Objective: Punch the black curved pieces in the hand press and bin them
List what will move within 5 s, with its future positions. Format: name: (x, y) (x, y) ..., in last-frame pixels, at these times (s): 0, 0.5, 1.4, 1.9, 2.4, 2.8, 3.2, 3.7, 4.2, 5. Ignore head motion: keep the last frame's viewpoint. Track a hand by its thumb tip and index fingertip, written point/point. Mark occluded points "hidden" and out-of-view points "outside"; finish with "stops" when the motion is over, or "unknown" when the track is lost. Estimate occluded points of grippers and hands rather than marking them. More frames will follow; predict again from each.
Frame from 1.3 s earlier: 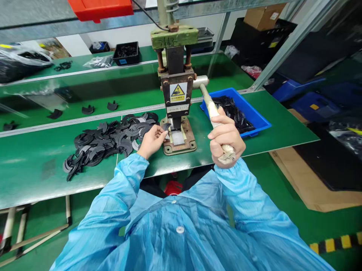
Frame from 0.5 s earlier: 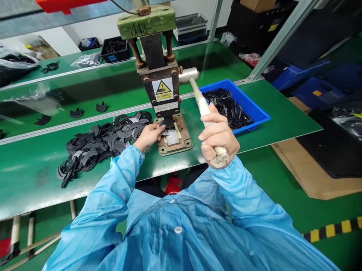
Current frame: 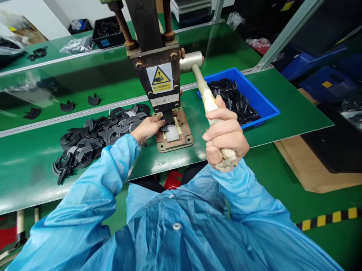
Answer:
tape-wrapped press lever: (211, 105) (210, 107) (208, 106) (206, 103) (205, 103) (204, 105) (205, 104) (204, 103) (207, 104) outside
black curved piece: (163, 123) (164, 126) (166, 124) (166, 124) (166, 124) (166, 124) (166, 124) (166, 124) (166, 124) (153, 131)
black curved piece: hidden hidden (137, 142) (136, 136) (146, 136) (146, 131) (151, 126) (152, 125) (152, 124) (140, 140)
left hand: (172, 121)/(163, 126) (171, 124)/(161, 126) (138, 146)/(137, 139) (141, 141)/(145, 141) (159, 128)/(156, 132) (157, 123)/(156, 128) (166, 123)/(164, 125) (165, 123)/(159, 125) (168, 124)/(161, 126) (156, 123)/(153, 132)
right hand: (208, 149)/(208, 146) (206, 145)/(212, 146) (204, 144)/(210, 144) (203, 144)/(212, 145) (202, 144)/(212, 143) (202, 142)/(212, 144) (204, 142)/(211, 143) (203, 144)/(213, 144) (207, 143)/(216, 143) (205, 99)/(222, 70)

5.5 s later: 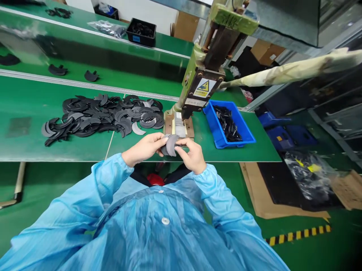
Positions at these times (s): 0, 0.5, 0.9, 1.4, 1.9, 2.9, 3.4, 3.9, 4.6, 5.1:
black curved piece: (172, 145) (176, 151) (183, 146) (194, 147) (202, 150) (146, 86) (140, 78) stops
black curved piece: (171, 145) (176, 152) (180, 150) (184, 147) (189, 144) (142, 93) (136, 77) hidden hidden hidden
left hand: (172, 139)/(166, 143) (177, 144)/(167, 150) (182, 144)/(173, 149) (189, 147)/(184, 149) (192, 146)/(179, 151) (148, 92)/(145, 95) unknown
right hand: (176, 148)/(176, 144) (178, 153)/(176, 150) (180, 151)/(179, 150) (186, 148)/(186, 148) (185, 151)/(185, 149) (201, 141)/(200, 138) (203, 141)/(198, 140) (227, 130)/(230, 126) (226, 127)/(228, 127) (223, 133)/(214, 137)

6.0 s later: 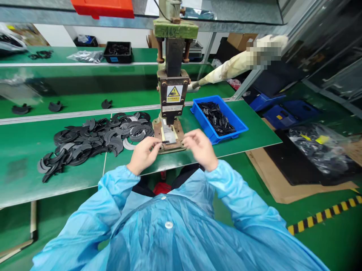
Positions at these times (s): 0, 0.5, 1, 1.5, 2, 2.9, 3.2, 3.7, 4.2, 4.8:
tape-wrapped press lever: (238, 66) (223, 86) (205, 116) stops
thin black strip: (164, 142) (168, 129) (167, 130) (168, 129) (168, 129) (168, 129) (168, 129) hidden hidden hidden
black curved piece: (128, 145) (128, 145) (128, 145) (132, 145) (132, 145) (153, 134) (159, 127) (164, 127) stops
left hand: (160, 144)/(162, 143) (164, 132)/(168, 131) (163, 134)/(168, 131) (127, 148)/(131, 142) (137, 150)/(134, 141) (156, 136)/(151, 134) (164, 128)/(157, 129) (169, 128)/(163, 127) (172, 129)/(167, 127) (135, 137)/(132, 133)
right hand: (186, 136)/(186, 137) (251, 80)/(242, 73) (201, 143)/(207, 148) (199, 142)/(203, 142) (201, 140)/(205, 142) (200, 140)/(205, 143) (200, 141)/(205, 143) (200, 142)/(205, 144) (201, 141)/(205, 143) (202, 140)/(207, 142)

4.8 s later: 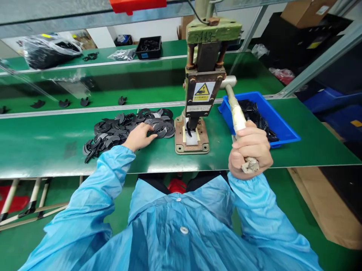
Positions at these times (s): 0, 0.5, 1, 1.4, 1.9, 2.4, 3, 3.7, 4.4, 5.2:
tape-wrapped press lever: (238, 118) (235, 117) (232, 116) (236, 119) (236, 119) (236, 118) (237, 119) (307, 49) (313, 49) (313, 49)
thin black strip: hidden hidden hidden hidden hidden hidden hidden (189, 132) (193, 160) hidden
black curved piece: (188, 129) (188, 129) (188, 129) (188, 129) (188, 129) (188, 129) (188, 129) (180, 129) (186, 163) (183, 164)
black curved piece: (154, 129) (159, 129) (159, 134) (175, 132) (181, 128) (181, 128) (181, 128) (181, 132) (181, 158) (184, 163)
left hand: (155, 135)/(153, 130) (158, 137)/(157, 134) (168, 140)/(167, 142) (179, 131)/(175, 133) (185, 128)/(181, 130) (187, 130)/(182, 131) (186, 130)/(182, 131) (185, 128)/(183, 131) (191, 157)/(182, 160) (189, 158)/(179, 160)

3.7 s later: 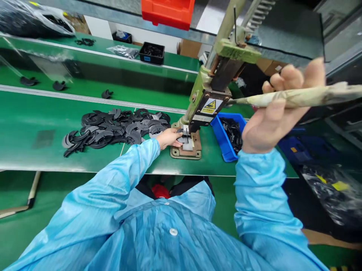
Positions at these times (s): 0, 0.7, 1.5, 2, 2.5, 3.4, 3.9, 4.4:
thin black strip: (186, 138) (193, 163) hidden hidden hidden hidden hidden hidden
black curved piece: (181, 134) (194, 166) (197, 168) (163, 120) (160, 102) stops
black curved piece: (179, 136) (184, 160) (185, 165) (158, 121) (153, 98) hidden hidden hidden
thin black strip: hidden hidden hidden hidden hidden hidden (250, 138) (252, 151)
left hand: (184, 134)/(182, 136) (195, 159)/(185, 163) (192, 160)/(181, 162) (161, 119)/(156, 123) (153, 107)/(152, 104) (171, 160)/(166, 165) stops
right hand: (283, 107)/(313, 72) (187, 162)/(188, 162) (190, 169)/(189, 166) (204, 156)/(203, 151) (205, 157)/(203, 154) (232, 137)/(235, 135) (238, 138)/(241, 136) (231, 149)/(236, 146)

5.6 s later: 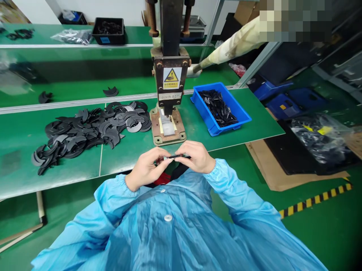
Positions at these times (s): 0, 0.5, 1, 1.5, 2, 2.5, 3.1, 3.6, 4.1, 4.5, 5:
tape-wrapped press lever: (246, 41) (246, 41) (246, 41) (253, 34) (218, 91) (205, 100) stops
thin black strip: (177, 156) (170, 160) (171, 157) (163, 121) (168, 120) (167, 119) (167, 119) (167, 119) (167, 119) (167, 119) hidden
black curved piece: hidden hidden hidden hidden (134, 127) (137, 124) (143, 135) (145, 137) (150, 127) (161, 118) (163, 120)
left hand: (170, 162)/(171, 158) (171, 158)/(170, 161) (173, 158)/(172, 155) (161, 121)/(160, 121) (164, 123)/(166, 122) (140, 128)/(138, 125) (142, 139)/(139, 136) (142, 139)/(141, 135) (154, 125)/(148, 129) (166, 118)/(160, 118) (169, 121)/(164, 120)
right hand: (176, 161)/(176, 156) (177, 159)/(171, 156) (177, 158)/(171, 154) (271, 64)/(289, 2) (213, 116)/(217, 120) (202, 132)/(207, 135) stops

